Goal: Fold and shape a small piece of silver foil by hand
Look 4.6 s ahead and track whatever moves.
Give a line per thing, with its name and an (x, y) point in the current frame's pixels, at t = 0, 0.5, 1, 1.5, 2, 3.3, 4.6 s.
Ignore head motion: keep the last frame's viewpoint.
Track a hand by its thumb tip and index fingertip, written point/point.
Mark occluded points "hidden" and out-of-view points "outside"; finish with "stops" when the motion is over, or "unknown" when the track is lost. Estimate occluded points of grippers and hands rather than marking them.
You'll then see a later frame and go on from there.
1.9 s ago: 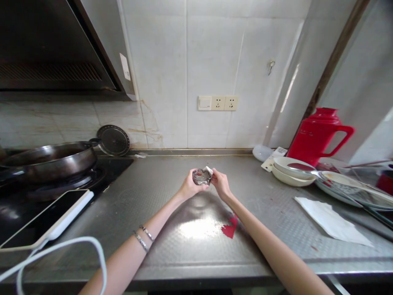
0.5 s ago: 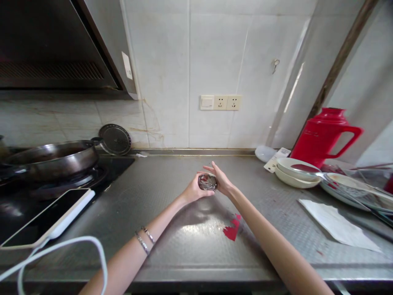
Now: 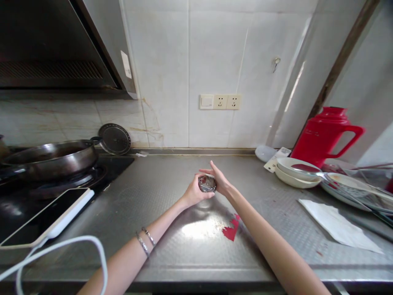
small round shiny silvery dish: (207, 184) (208, 182) (205, 181) (203, 176) (206, 180) (209, 181) (209, 181)
left hand: (214, 195)/(206, 176) (215, 193)/(207, 177) (214, 190)/(203, 175) (212, 184)/(203, 172) (214, 190)/(203, 173) stops
right hand: (211, 162)/(199, 171) (213, 163)/(201, 170) (212, 165)/(203, 168) (212, 169)/(209, 165) (211, 167)/(203, 169) (213, 167)/(205, 169) (214, 170)/(206, 168)

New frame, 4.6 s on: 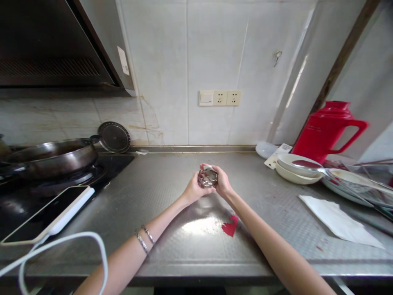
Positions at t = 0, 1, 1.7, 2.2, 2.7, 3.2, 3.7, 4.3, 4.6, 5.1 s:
small round shiny silvery dish: (208, 178) (209, 173) (204, 175) (208, 174) (207, 178) (204, 174) (205, 171) (206, 175) (200, 173) (208, 174)
left hand: (215, 189)/(207, 172) (212, 183)/(206, 169) (211, 182)/(201, 170) (214, 186)/(202, 168) (215, 188)/(206, 171) (212, 183)/(199, 168) (211, 182)/(200, 167) (212, 184)/(202, 170) (209, 181)/(195, 170) (213, 185)/(202, 170)

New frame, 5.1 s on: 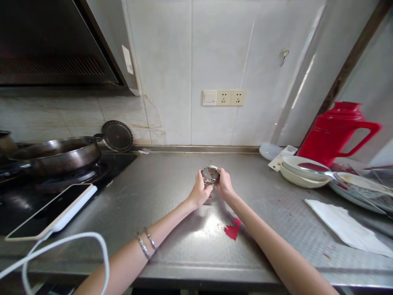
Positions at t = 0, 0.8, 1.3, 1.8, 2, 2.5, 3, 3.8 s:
small round shiny silvery dish: (210, 175) (203, 175) (194, 167) (192, 166) (192, 166) (197, 170) (199, 172) (225, 177)
small white tissue: (214, 167) (211, 169) (217, 169) (203, 184) (202, 190) stops
left hand: (215, 186)/(205, 170) (213, 183)/(200, 170) (202, 175)/(192, 164) (198, 172)/(192, 164) (198, 173)/(192, 164) (202, 179)/(198, 168) (201, 182)/(202, 168) (226, 191)/(226, 172)
right hand: (217, 170)/(210, 168) (213, 171)/(209, 172) (222, 164)/(217, 170) (205, 178)/(203, 179) (207, 174)/(204, 177) (203, 179)/(202, 164) (201, 182)/(199, 170) (228, 190)/(224, 174)

